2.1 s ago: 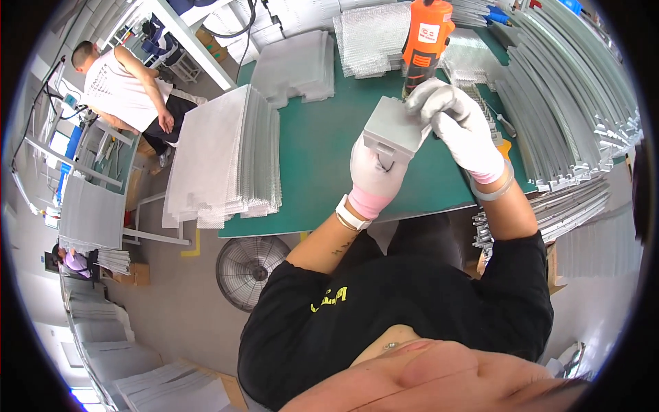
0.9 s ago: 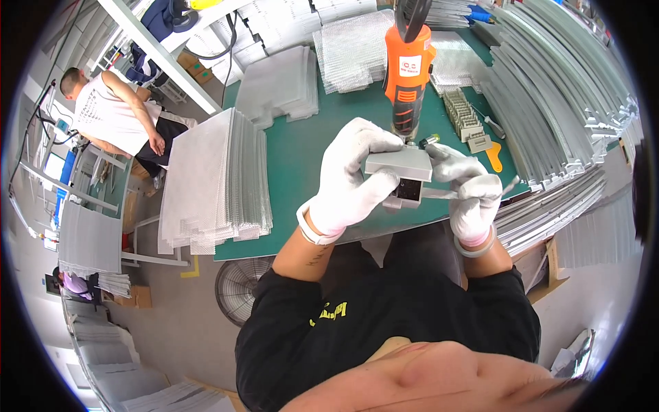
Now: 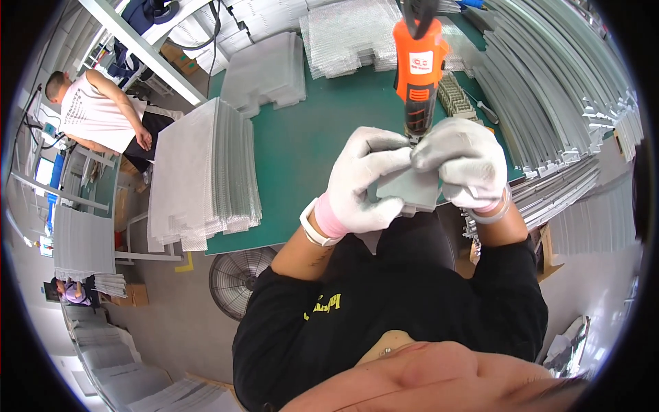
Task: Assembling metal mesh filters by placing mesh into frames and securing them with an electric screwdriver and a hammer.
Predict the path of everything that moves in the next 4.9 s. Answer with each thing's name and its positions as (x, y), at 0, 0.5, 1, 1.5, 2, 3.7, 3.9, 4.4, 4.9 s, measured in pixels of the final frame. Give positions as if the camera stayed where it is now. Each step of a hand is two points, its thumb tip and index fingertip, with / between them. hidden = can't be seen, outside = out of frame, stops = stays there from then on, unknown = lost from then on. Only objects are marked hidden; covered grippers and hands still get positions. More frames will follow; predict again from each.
orange electric screwdriver: (419, 70) (409, 74) (410, 94) (410, 83) (405, 41) hidden hidden hidden hidden
grey metal box fixture: (410, 188) (396, 181) (385, 184) (428, 185) (380, 143) hidden hidden hidden hidden
thin white strap: (418, 189) (376, 179) (373, 180) (424, 187) (377, 138) hidden hidden hidden hidden
notched metal mesh sheet: hidden hidden hidden hidden hidden (324, 184) (333, 177) (325, 167) (325, 167)
left hand: (395, 204)/(411, 157) (390, 191)/(385, 140) (357, 163)/(376, 141) (402, 188)/(392, 151) (406, 181)/(339, 118) (378, 241)/(373, 222) (356, 217)/(347, 193) (336, 203)/(320, 178) (339, 202)/(325, 177)
right hand: (439, 204)/(440, 179) (404, 192)/(401, 177) (377, 191)/(373, 163) (391, 95)/(386, 75) (381, 58)/(402, 28) (377, 178)/(365, 157) (374, 185)/(359, 168) (271, 84)/(281, 69) (258, 39)/(267, 17)

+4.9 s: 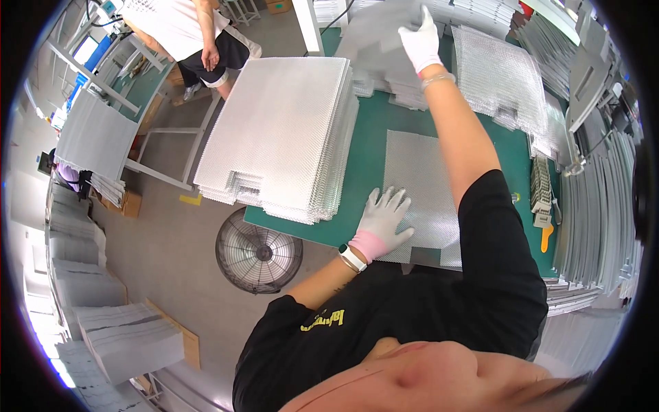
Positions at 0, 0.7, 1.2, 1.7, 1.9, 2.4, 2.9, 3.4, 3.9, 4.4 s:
notched metal mesh sheet: (381, 41) (431, 61) (413, 176) (405, 177) (394, 175) (370, 198) (294, 203) (236, 166) (212, 165) (283, 160)
notched metal mesh sheet: hidden (432, 56) (413, 73) (404, 71) (388, 52) (380, 39) (379, 49) (381, 42) (383, 42) (386, 51)
left hand: (411, 229)/(407, 197) (394, 215)/(389, 185) (377, 238)/(350, 205) (358, 234)/(332, 204) (351, 239)/(326, 209) (311, 268)/(297, 249) (256, 280)/(225, 255) (228, 280)/(196, 255) (230, 282)/(198, 257) (255, 274)/(224, 246)
right hand: (403, 23)/(421, 7) (520, 105)/(526, 79) (472, 244)/(488, 218) (471, 106)/(469, 77) (440, 76)/(436, 58) (433, 11)/(443, 13) (424, 22)/(432, 26) (431, 11)/(444, 10) (367, 68)/(348, 51) (387, 80)/(380, 63)

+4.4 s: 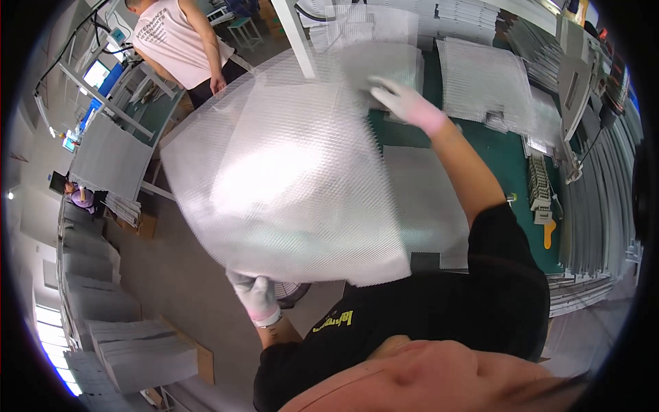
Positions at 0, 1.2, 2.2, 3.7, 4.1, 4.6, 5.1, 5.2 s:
notched metal mesh sheet: (288, 175) (378, 200) (432, 207) (442, 207) (442, 207) (442, 207) hidden hidden
notched metal mesh sheet: (484, 78) (484, 78) hidden (480, 98) (496, 92) (455, 190) (434, 205) (431, 205)
left hand: (265, 278)/(236, 252) (263, 216)/(227, 185) (393, 240)/(368, 215) (395, 234)/(392, 207) (460, 199)/(457, 163) (404, 235)/(390, 204) (396, 234)/(375, 205) (396, 234)/(376, 205)
right hand: (379, 97)/(373, 82) (473, 226)/(477, 196) (465, 231)/(474, 204) (510, 103)/(521, 89) (541, 81)/(548, 69) (492, 225)/(509, 201) (464, 238)/(472, 221) (462, 238)/(470, 222)

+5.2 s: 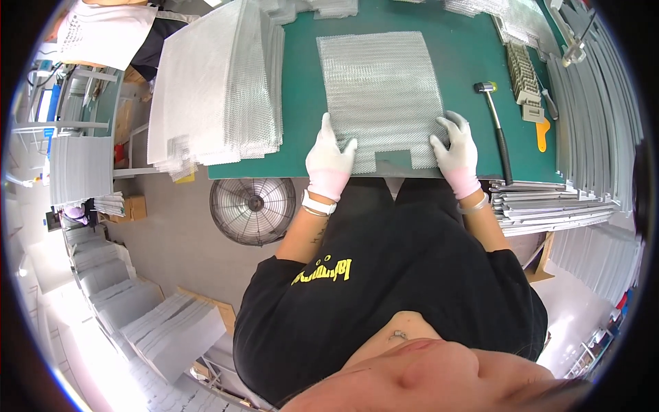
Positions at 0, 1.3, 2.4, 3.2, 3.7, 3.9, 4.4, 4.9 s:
notched metal mesh sheet: (193, 84) (184, 111) (165, 118) (375, 91) (384, 101) (382, 99) (388, 87) (388, 87)
left hand: (355, 140)/(323, 112) (281, 191)/(273, 172) (128, 173)/(108, 170) (342, 163)/(318, 132) (352, 152)/(339, 128) (351, 153)/(338, 128) (347, 153)/(341, 121) (342, 156)/(332, 126)
right hand: (436, 136)/(442, 117) (251, 55)/(247, 17) (206, 143)/(203, 77) (441, 131)/(458, 88) (431, 137)/(442, 106) (432, 138)/(439, 109) (485, 48)/(491, 39) (478, 14)/(481, 21)

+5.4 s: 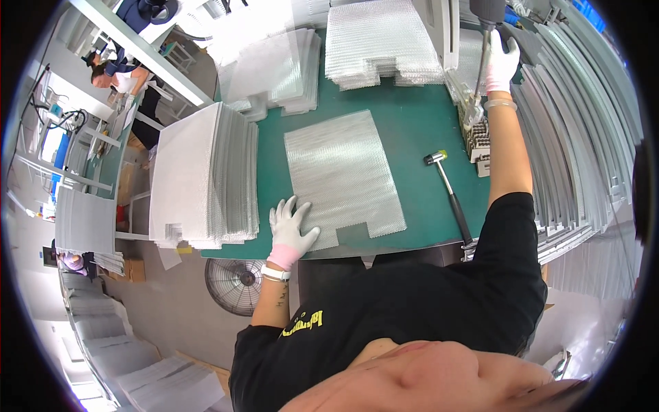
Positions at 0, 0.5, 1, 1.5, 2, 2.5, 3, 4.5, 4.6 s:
notched metal mesh sheet: (472, 67) (483, 63) (472, 61) (468, 62) (467, 67) (392, 62) (339, 158) (346, 195) (345, 197)
left hand: (317, 230)/(308, 204) (319, 217)/(308, 198) (324, 212)/(311, 195) (322, 206)/(312, 193) (323, 196)/(312, 183) (401, 88)/(405, 75) (320, 217)/(287, 197) (320, 238)/(311, 211) (316, 236)/(302, 211)
right hand: (490, 30)/(511, 36) (444, 61)/(468, 46) (469, 27)/(483, 21) (462, 29)/(476, 22) (475, 43)/(484, 34) (415, 143)/(435, 111) (406, 199)/(425, 155) (490, 163)/(503, 145) (498, 161)/(507, 146)

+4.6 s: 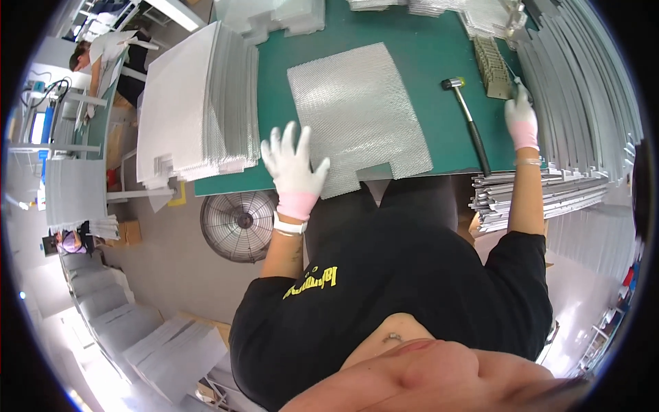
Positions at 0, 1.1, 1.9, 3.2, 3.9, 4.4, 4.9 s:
notched metal mesh sheet: (357, 116) (360, 118) (357, 126) (358, 143) (361, 148) (364, 139) (365, 137)
grey-green plastic latch: hidden (383, 201) (377, 196) (405, 193) (410, 201) (395, 197) (393, 196)
left hand: (325, 161)/(309, 132) (353, 182)/(363, 181) (370, 197)/(376, 200) (397, 179)/(405, 152) (398, 189)/(408, 163) (391, 179)/(402, 156) (385, 180)/(401, 155)
right hand: (511, 101)/(520, 89) (391, 210)/(379, 206) (392, 185)/(386, 194) (417, 186)/(403, 185) (411, 187)/(410, 182) (403, 177)/(390, 174) (405, 180)/(390, 180)

